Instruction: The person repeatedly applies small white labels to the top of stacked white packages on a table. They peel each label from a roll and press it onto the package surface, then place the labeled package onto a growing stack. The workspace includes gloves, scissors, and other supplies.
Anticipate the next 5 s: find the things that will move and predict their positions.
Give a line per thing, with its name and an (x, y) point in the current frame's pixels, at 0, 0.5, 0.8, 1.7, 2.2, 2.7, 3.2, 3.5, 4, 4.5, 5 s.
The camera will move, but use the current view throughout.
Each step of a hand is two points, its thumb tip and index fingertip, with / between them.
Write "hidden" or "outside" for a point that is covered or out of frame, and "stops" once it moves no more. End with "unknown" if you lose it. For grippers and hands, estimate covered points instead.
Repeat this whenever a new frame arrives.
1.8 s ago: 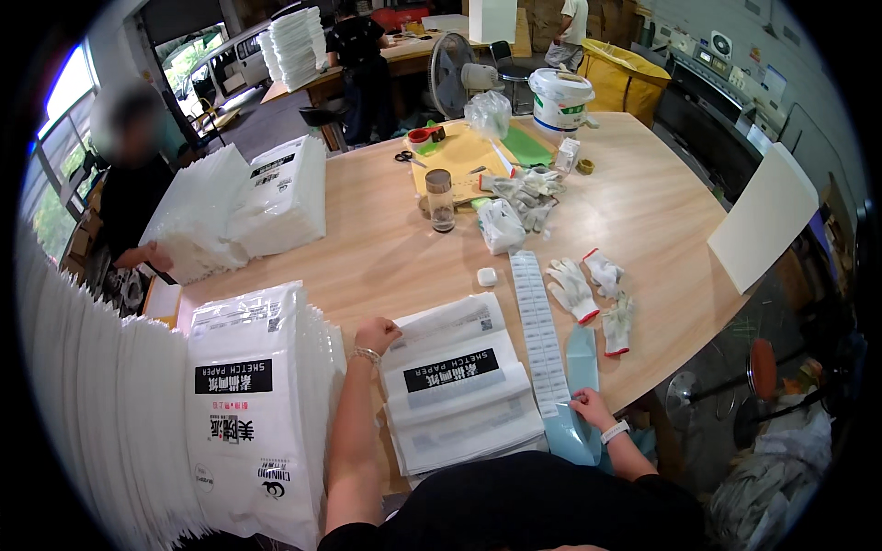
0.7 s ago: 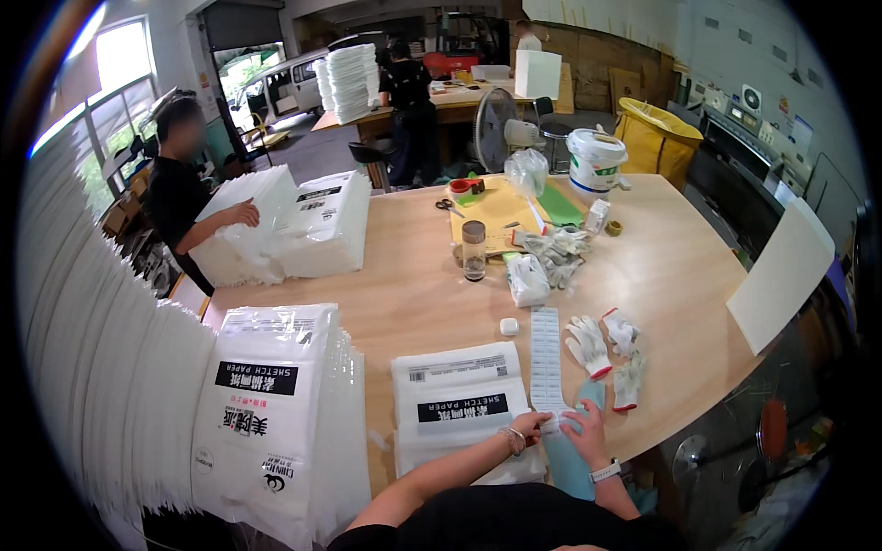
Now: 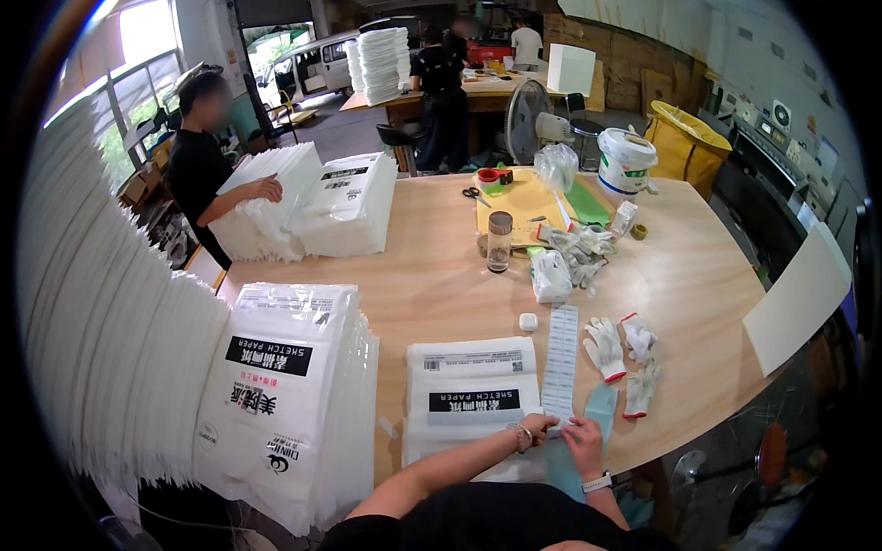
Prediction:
label strip with blue backing: (558, 393) (561, 391) (566, 401) (566, 401) (566, 401) (566, 401) (566, 401) (566, 401) (566, 401) (564, 420) (563, 426)
white sketch paper bag: (474, 401) (474, 401) (474, 401) (474, 401) (474, 401) (474, 401) (474, 401) (474, 401) (479, 402) (476, 400) (477, 421)
small white label: (558, 427) (561, 427) (563, 431) (446, 367) (443, 366) (439, 368) (437, 367) (433, 367) hidden hidden hidden
left hand: (559, 417)/(545, 425) (563, 415)/(550, 425) (563, 419)/(550, 429) (433, 392)/(435, 375) (426, 387)/(430, 371) (426, 390)/(429, 373) (426, 389)/(431, 372) (427, 389)/(433, 372) (436, 354)/(434, 345) (432, 343)/(433, 339) (417, 440)/(415, 438)
right hand: (565, 436)/(568, 429) (568, 435)/(571, 429) (569, 439)/(571, 436) (453, 366)/(455, 364) (451, 361)/(453, 362) (445, 363)/(448, 364) (445, 363)/(448, 363) (438, 368)/(446, 357) (580, 409)/(586, 406) (586, 457)/(587, 452) (575, 453)/(581, 441)

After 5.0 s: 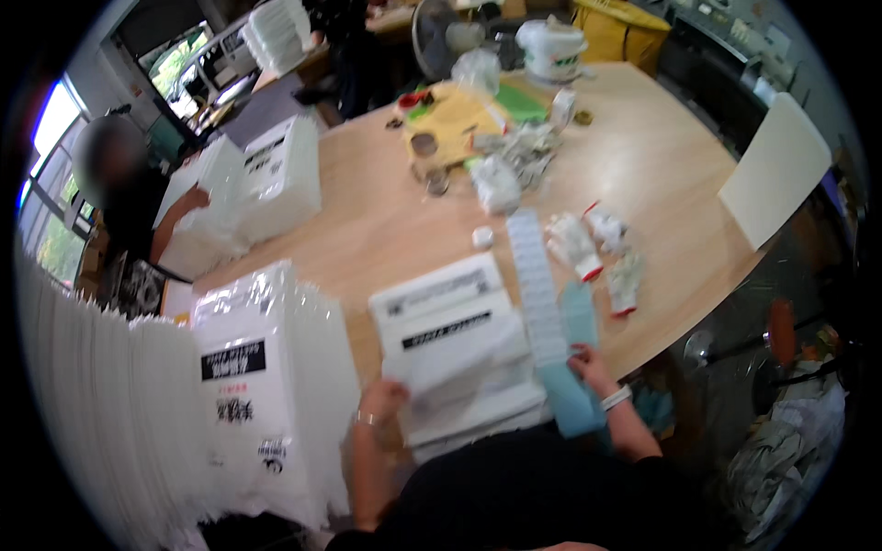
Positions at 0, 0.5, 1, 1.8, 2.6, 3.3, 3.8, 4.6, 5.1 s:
label strip with blue backing: (546, 337) (547, 315) (536, 315) (520, 306) (520, 306) (520, 306) (520, 306) (544, 331) (541, 329)
white sketch paper bag: (455, 358) (455, 386) (455, 386) (455, 386) (455, 386) (455, 386) (455, 386) (455, 386) hidden
white sketch paper bag: (446, 326) (446, 326) (446, 326) (446, 326) (446, 326) (446, 326) (450, 339) (444, 336) (460, 380)
small white label: hidden hidden (573, 323) (409, 305) (398, 314) (399, 316) hidden hidden hidden
left hand: (404, 396)/(402, 394) (529, 325)/(524, 339) (543, 322)/(531, 333) (404, 339)/(401, 319) (401, 342)/(394, 323) (402, 342)/(399, 322) (393, 301)/(389, 295) (384, 297)/(381, 297) (413, 424)/(414, 414)
right hand: (568, 362)/(571, 347) (572, 334)/(569, 318) (579, 335)/(579, 331) (413, 297)/(415, 297) (404, 308)/(407, 307) (403, 315)/(407, 304) (534, 312)/(540, 306) (577, 359)/(582, 356) (563, 361)/(570, 359)

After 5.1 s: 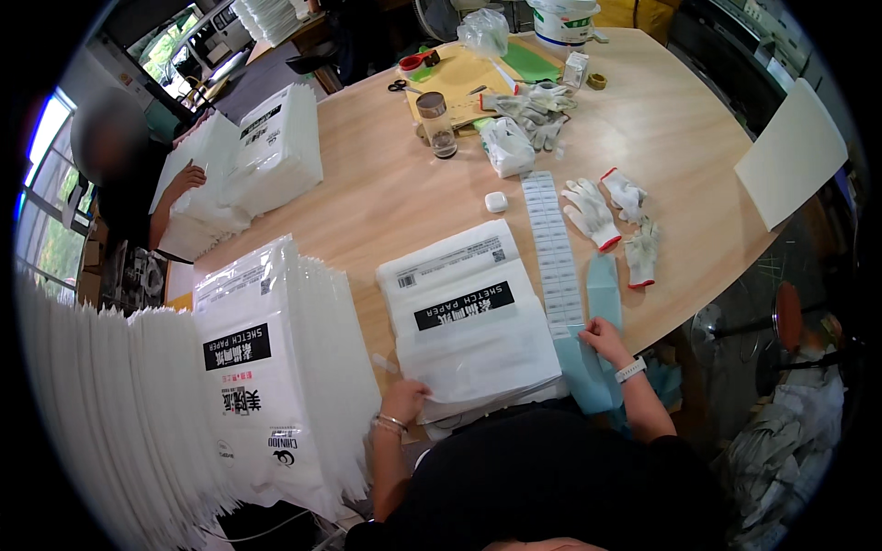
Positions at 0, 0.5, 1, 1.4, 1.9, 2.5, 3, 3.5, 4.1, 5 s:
label strip with blue backing: (562, 300) (563, 280) (554, 278) (536, 271) (536, 271) (536, 271) (536, 271) (536, 271) (564, 303) (568, 290)
white sketch paper bag: (463, 306) (463, 306) (463, 306) (463, 306) (463, 306) (463, 306) (463, 306) (469, 306) (463, 307) (477, 349)
small white label: hidden hidden (568, 307) (520, 287) (419, 282) (415, 283) (413, 283) hidden hidden hidden
left hand: (427, 397)/(429, 386) (554, 300)/(555, 306) (561, 301)/(553, 306) (475, 293)/(474, 282) (408, 302)/(406, 290) (409, 304)/(409, 294) (413, 306)/(411, 288) (403, 271)/(396, 261) (400, 270)/(392, 263) (448, 396)/(446, 386)
right hand: (582, 334)/(588, 332) (587, 314)/(586, 300) (577, 314)/(577, 306) (531, 284)/(532, 281) (425, 277)/(427, 275) (420, 276)/(423, 274) (417, 282)/(421, 273) (548, 276)/(554, 269) (592, 333)/(596, 329) (592, 310)/(590, 296)

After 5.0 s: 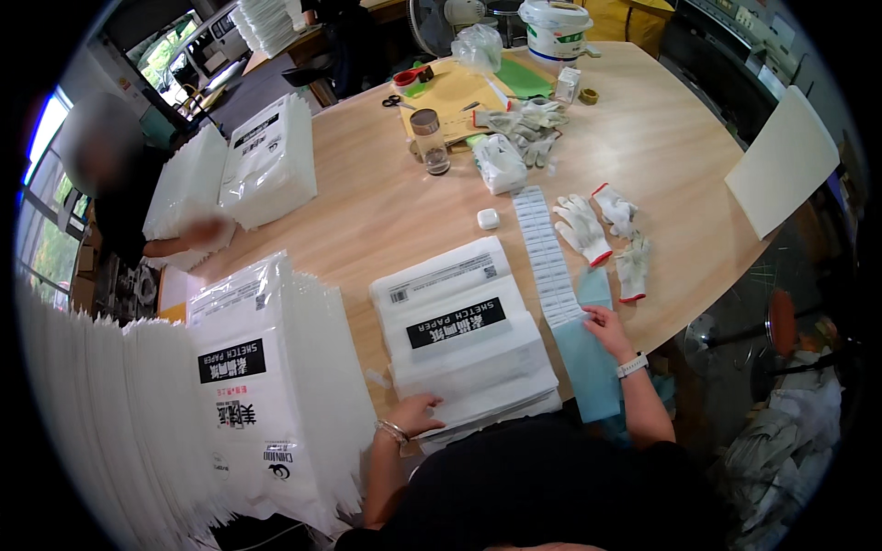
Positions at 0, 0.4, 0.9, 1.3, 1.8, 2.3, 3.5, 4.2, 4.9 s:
label strip with blue backing: (560, 306) (563, 307) (562, 300) (531, 285) (531, 285) (531, 285) (531, 285) (561, 313) (562, 299)
white sketch paper bag: (456, 322) (456, 322) (456, 322) (456, 322) (456, 322) (456, 322) (460, 322) (454, 323) (466, 371)
small white label: hidden hidden (579, 320) (516, 298) (417, 292) (407, 298) (408, 294) hidden hidden
left hand: (441, 411)/(439, 401) (553, 313)/(544, 328) (562, 310)/(551, 321) (471, 302)/(469, 289) (398, 312)/(399, 302) (395, 311)/(397, 310) (394, 289)/(387, 279) (400, 321)/(392, 319) (551, 305)/(552, 313)
right hand: (584, 324)/(582, 311) (589, 328)/(586, 311) (590, 320)/(591, 317) (528, 294)/(528, 290) (423, 286)/(424, 286) (412, 290)/(414, 290) (476, 272)/(484, 262) (590, 339)/(595, 333) (595, 313)/(598, 294)

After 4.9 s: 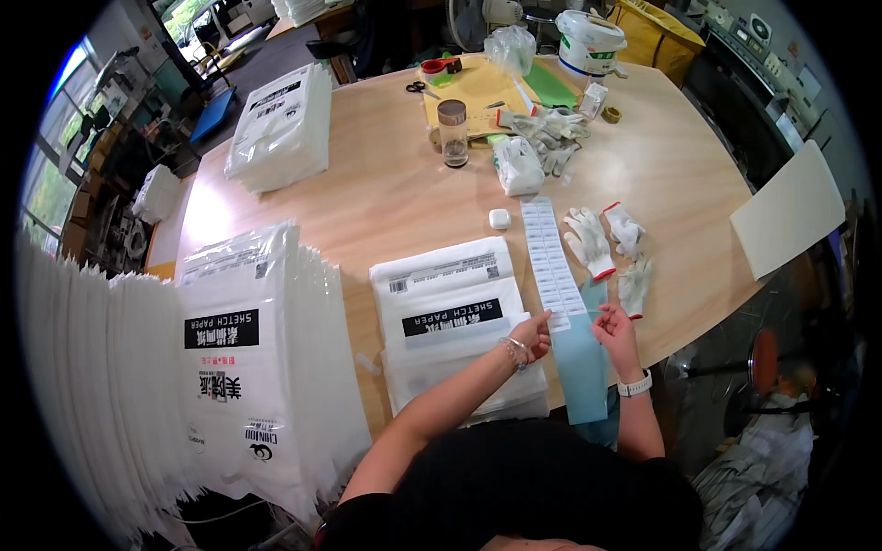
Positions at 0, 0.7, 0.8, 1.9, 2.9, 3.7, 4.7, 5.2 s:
label strip with blue backing: (566, 309) (547, 299) (542, 301) (542, 301) (542, 301) (546, 318) (558, 296) (536, 291)
white sketch paper bag: (452, 318) (452, 318) (452, 318) (452, 318) (460, 319) (451, 313) (462, 367) (462, 367)
small white label: (561, 326) (550, 317) (540, 314) (405, 289) hidden hidden hidden hidden
small white label: hidden hidden hidden hidden hidden hidden (569, 303) (510, 296)
left hand: (551, 313)/(551, 322) (519, 303)/(517, 301) (506, 303)/(504, 299) (397, 307)/(398, 300) (400, 273)/(393, 261) (395, 269)/(389, 269) (548, 296)/(535, 305) (457, 303)/(456, 293)
right hand: (594, 327)/(599, 309) (558, 321)/(559, 315) (551, 317)/(552, 311) (410, 284)/(413, 283) (548, 297)/(555, 295) (572, 335)/(575, 334) (579, 308)/(578, 300) (523, 293)/(524, 289)

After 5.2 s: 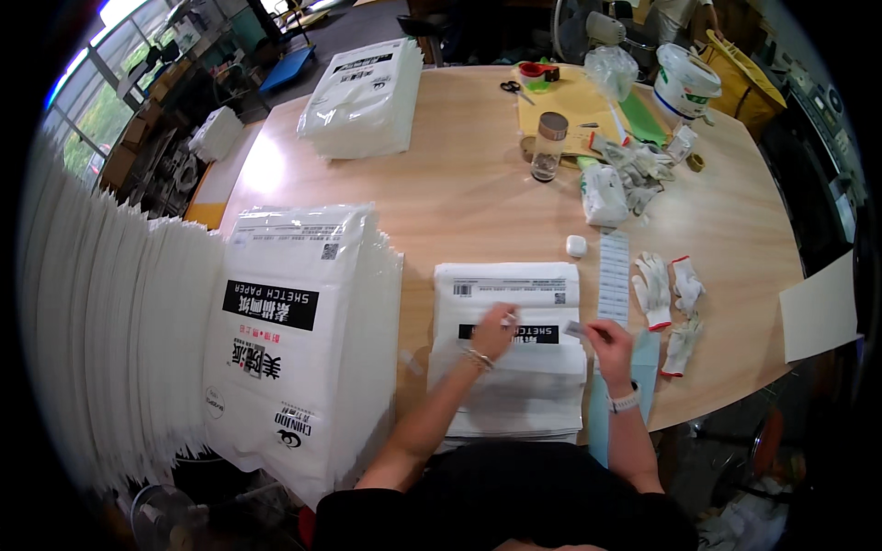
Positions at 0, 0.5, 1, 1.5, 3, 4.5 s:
label strip with blue backing: (613, 314) (613, 314) (613, 314) (613, 314) (609, 355) (605, 322)
white sketch paper bag: (509, 333) (509, 333) (509, 333) (509, 333) (510, 377) (510, 389)
small white label: (573, 329) (466, 293) (466, 292) (466, 293) hidden hidden
left hand: (517, 321)/(517, 310) (455, 315)/(457, 304) (457, 317)/(459, 306) (458, 321)/(467, 305) (500, 391)/(502, 382) (500, 308)/(500, 291)
right hand: (587, 330)/(588, 325) (475, 288)/(476, 286) (474, 287)/(474, 285) (468, 289)/(473, 282) (616, 367)/(624, 353) (562, 323)/(562, 321)

